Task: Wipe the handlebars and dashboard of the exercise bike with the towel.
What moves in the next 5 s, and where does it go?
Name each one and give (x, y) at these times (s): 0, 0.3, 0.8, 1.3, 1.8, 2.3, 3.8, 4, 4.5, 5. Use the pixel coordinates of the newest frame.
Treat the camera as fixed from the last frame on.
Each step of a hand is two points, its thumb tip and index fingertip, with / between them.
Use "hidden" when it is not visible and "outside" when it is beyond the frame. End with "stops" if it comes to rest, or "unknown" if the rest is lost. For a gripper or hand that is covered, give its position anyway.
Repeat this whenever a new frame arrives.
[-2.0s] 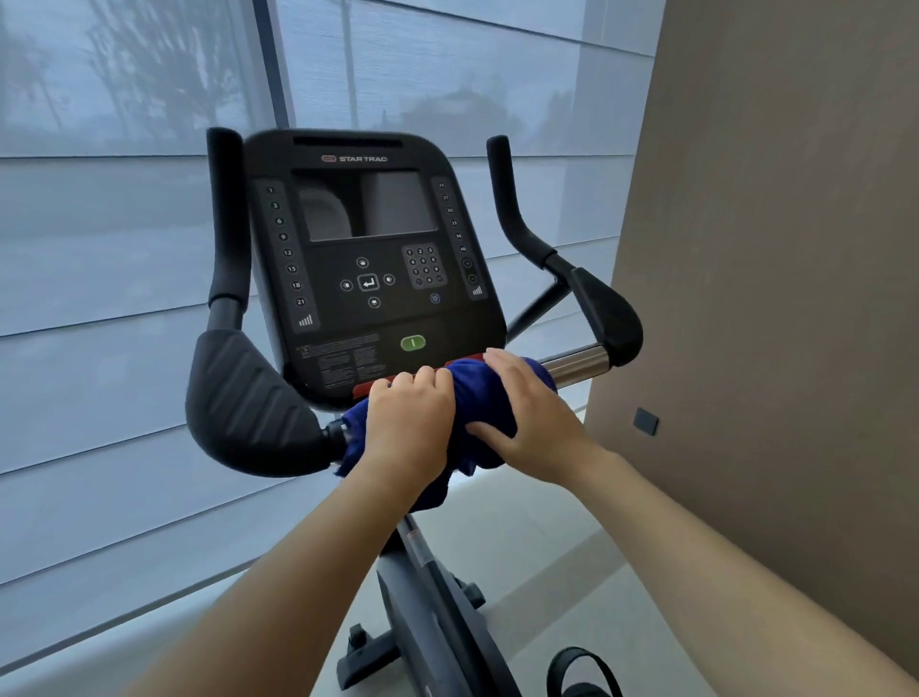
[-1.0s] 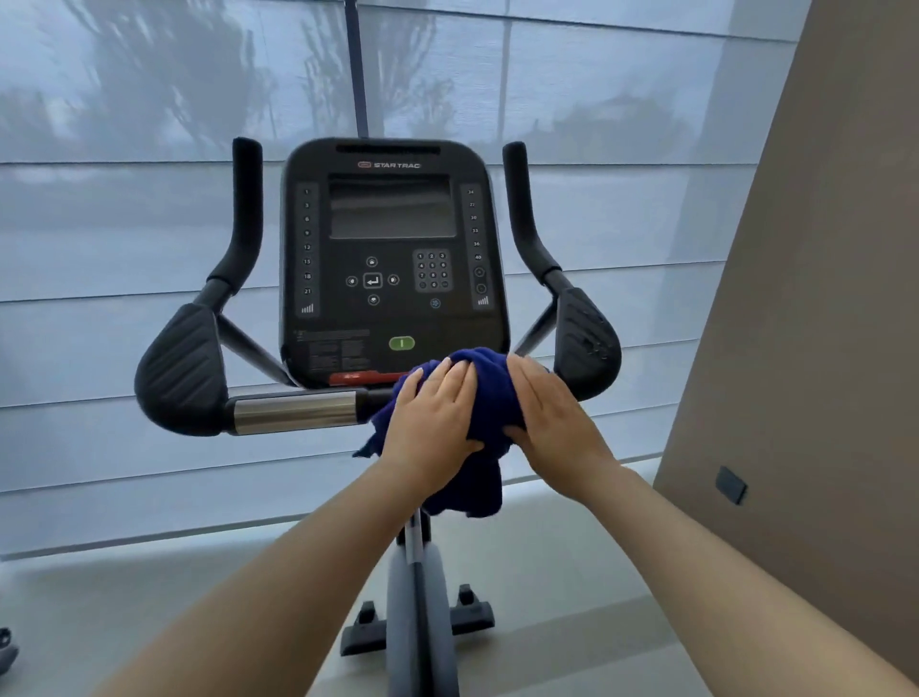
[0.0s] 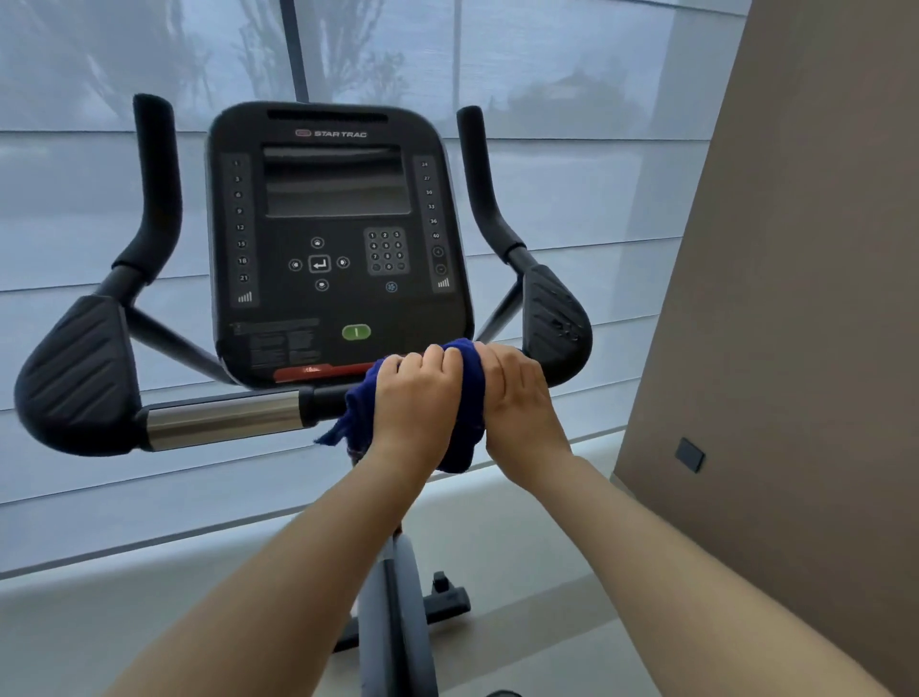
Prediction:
blue towel: (445, 404) (448, 413) (573, 354) (577, 373) (560, 364) (558, 342) (557, 327) (558, 300) (544, 299) (527, 265)
left hand: (436, 390)/(439, 375) (465, 411)/(444, 354) (581, 337)/(534, 288) (578, 360)/(555, 299) (561, 332)/(551, 288) (561, 299)/(548, 256) (551, 285)/(540, 250) (550, 255)/(537, 216) (531, 251)/(521, 225) (516, 218)/(517, 191)
right hand: (489, 406)/(481, 345) (477, 406)/(473, 341) (608, 310)/(585, 272) (591, 359)/(585, 308) (565, 331)/(561, 288) (566, 297)/(544, 268) (564, 284)/(545, 257) (564, 250)/(548, 220) (541, 251)/(525, 234) (526, 218)/(516, 198)

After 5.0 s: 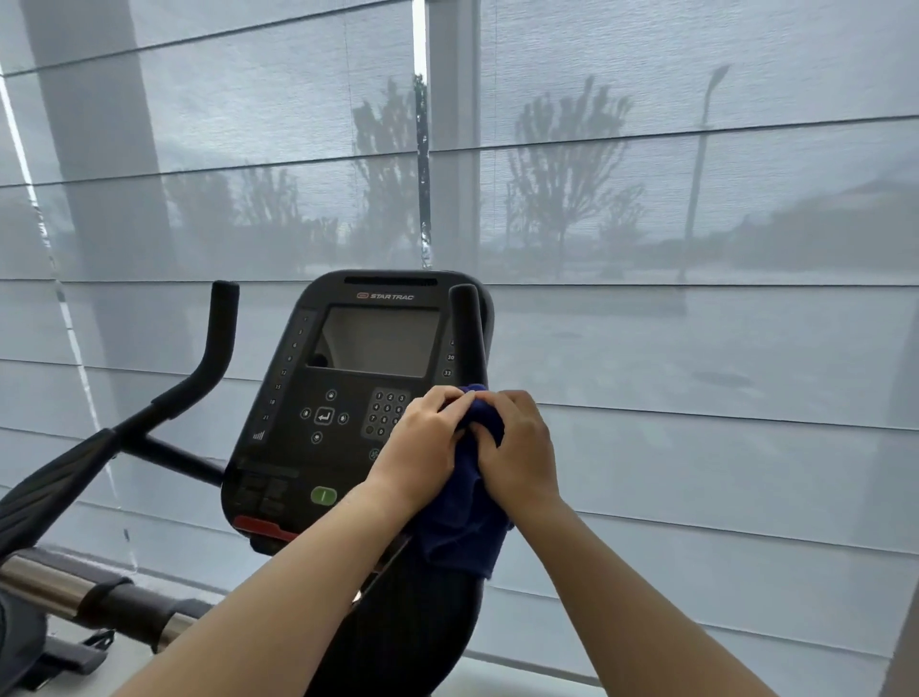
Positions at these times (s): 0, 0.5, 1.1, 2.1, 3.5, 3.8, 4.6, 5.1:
blue towel: (462, 486) (461, 366) (460, 428) (459, 412) (440, 530) (400, 580) (433, 473) (449, 367)
left hand: (459, 422)/(475, 387) (451, 343)/(465, 291) (449, 408)/(474, 359) (442, 369)/(467, 332) (430, 484)/(480, 459) (398, 547)/(425, 503) (427, 427)/(449, 415) (434, 360)/(453, 331)
right hand: (480, 422)/(469, 396) (466, 336)/(472, 290) (474, 394)/(473, 368) (476, 366)/(471, 336) (458, 488)/(447, 470) (433, 524)/(453, 489) (462, 415)/(462, 391) (458, 348)/(475, 301)

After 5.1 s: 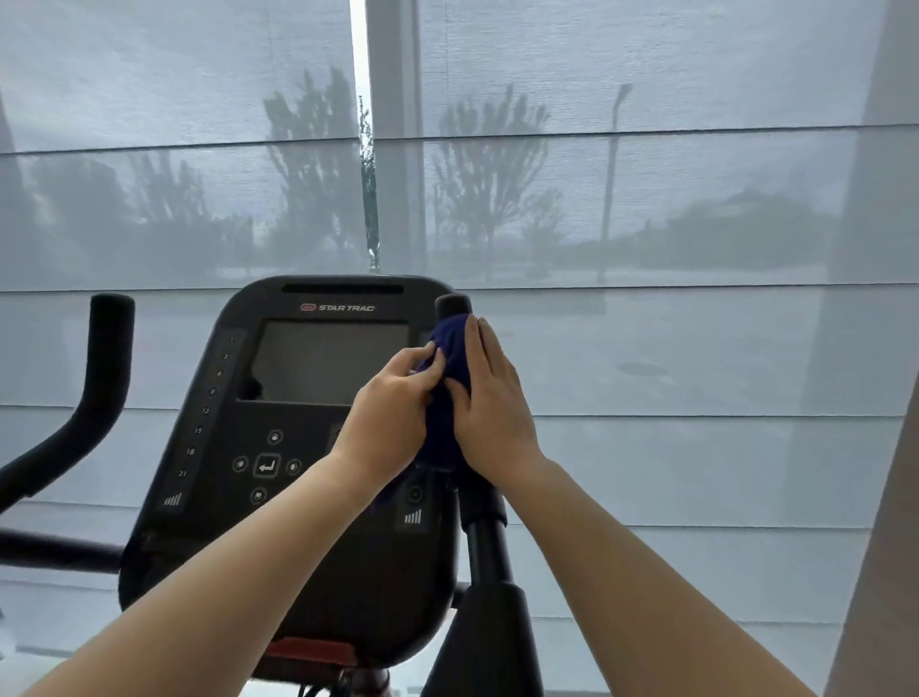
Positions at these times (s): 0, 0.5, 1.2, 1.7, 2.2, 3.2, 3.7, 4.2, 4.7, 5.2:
blue towel: (442, 400) (463, 486) outside outside outside outside outside outside outside outside
left hand: (422, 391)/(444, 353) (444, 450)/(475, 411) outside/(413, 679) outside outside outside outside outside outside outside
right hand: (452, 374)/(471, 314) (482, 432)/(464, 414) outside/(414, 616) outside outside/(441, 669) outside outside outside outside outside

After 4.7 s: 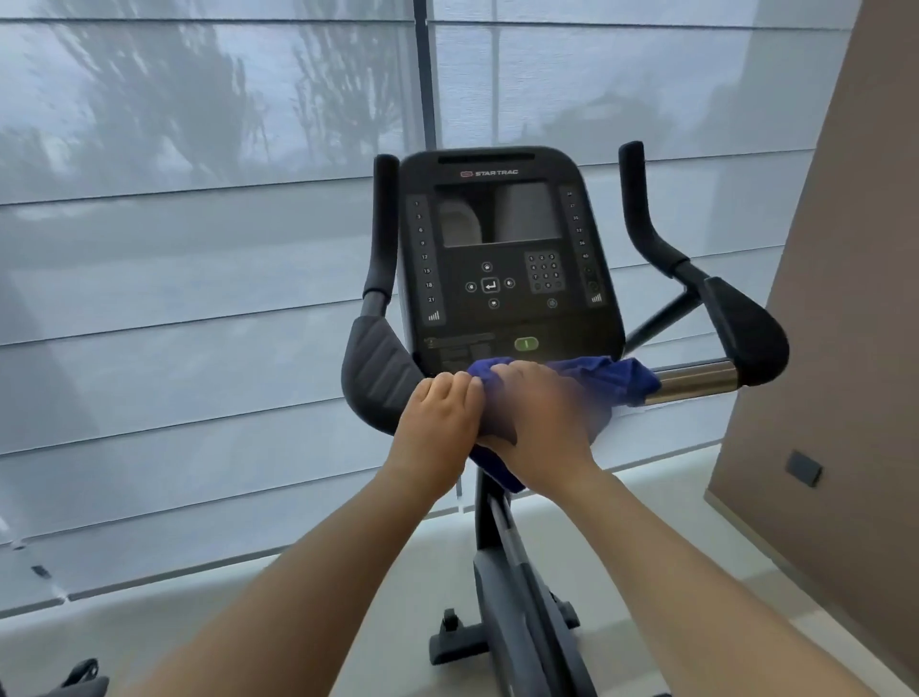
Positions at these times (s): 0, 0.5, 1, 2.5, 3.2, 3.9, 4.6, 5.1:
blue towel: (531, 398) (521, 393) (413, 386) (352, 248) (364, 217) (359, 195) (355, 284) (360, 300)
left hand: (470, 419)/(476, 389) (485, 408)/(477, 391) (355, 393)/(381, 338) (337, 252)/(346, 200) (350, 230)/(365, 184) (354, 212)/(350, 137) (349, 289)/(353, 239) (351, 323)/(366, 292)
right hand: (473, 424)/(493, 368) (495, 404)/(497, 370) (378, 384)/(408, 338) (367, 244)/(355, 201) (379, 223)/(358, 184) (365, 195)/(362, 149) (364, 270)/(367, 242) (359, 306)/(370, 275)

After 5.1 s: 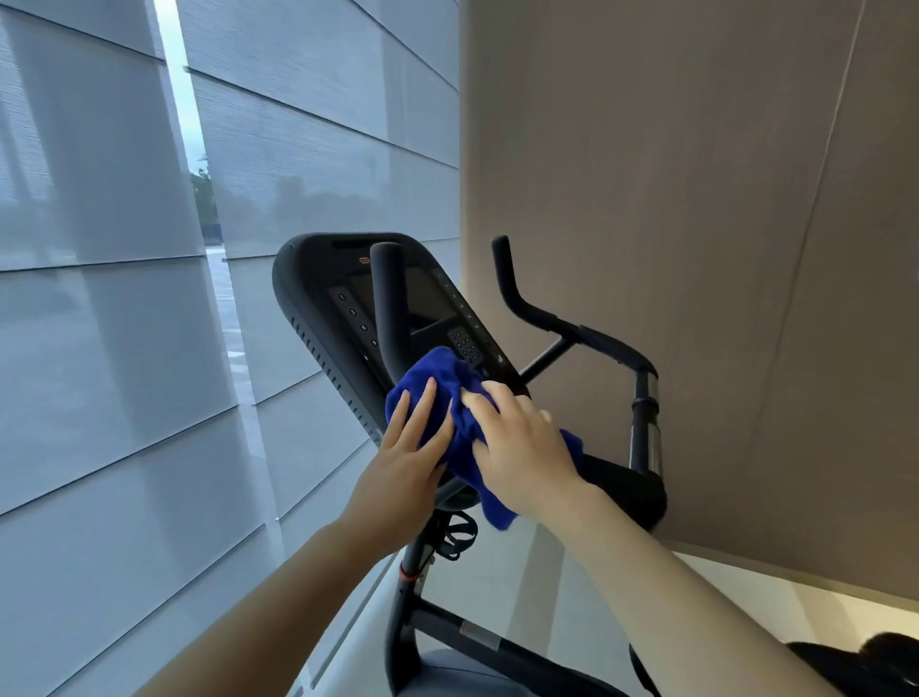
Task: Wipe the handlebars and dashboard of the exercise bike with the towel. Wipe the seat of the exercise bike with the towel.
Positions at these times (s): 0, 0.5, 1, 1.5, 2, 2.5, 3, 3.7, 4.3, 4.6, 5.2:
blue towel: (457, 424) (595, 488) (630, 518) (611, 512) (649, 520) (807, 577) outside outside (878, 637) (866, 645) (845, 644)
left hand: (443, 460)/(459, 411) (598, 469)/(581, 438) (649, 490)/(627, 464) (628, 468)/(603, 441) (688, 484)/(677, 465) (801, 509)/(847, 512) outside outside (844, 622)/(852, 602) (882, 691)/(863, 643) (860, 678)/(832, 623)
right hand: (470, 430)/(463, 388) (636, 465)/(594, 430) (650, 515)/(624, 486) (655, 483)/(627, 459) (698, 531)/(684, 494) (834, 553)/(840, 508) outside outside (888, 638)/(853, 597) (903, 670)/(867, 636) (852, 656)/(840, 621)

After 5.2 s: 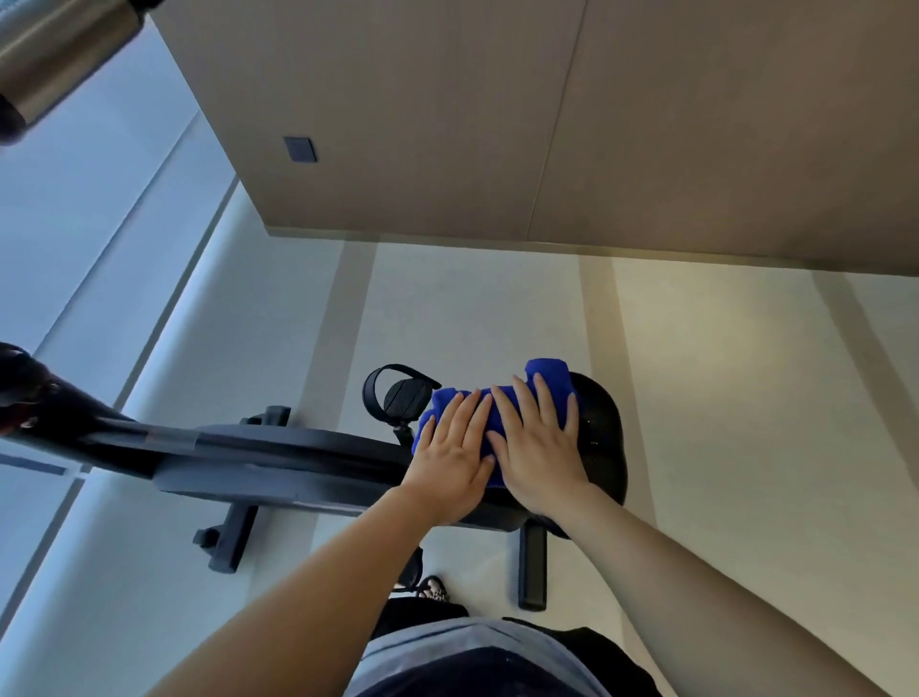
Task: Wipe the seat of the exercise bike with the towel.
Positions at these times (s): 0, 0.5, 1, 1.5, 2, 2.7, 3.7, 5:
blue towel: (490, 414) (491, 417) (500, 424) (572, 422) (565, 400) (562, 390) (595, 434) (582, 434)
left hand: (490, 450)/(484, 392) (491, 441)/(485, 388) (511, 448)/(489, 395) (592, 433)/(544, 383) (578, 416)/(544, 377) (564, 388)/(543, 361) (620, 454)/(597, 409) (623, 458)/(593, 415)
right hand: (491, 427)/(499, 383) (491, 419)/(496, 392) (504, 423)/(505, 402) (593, 407)/(580, 377) (581, 406)/(579, 365) (569, 378)/(567, 357) (635, 456)/(625, 408) (628, 446)/(610, 413)

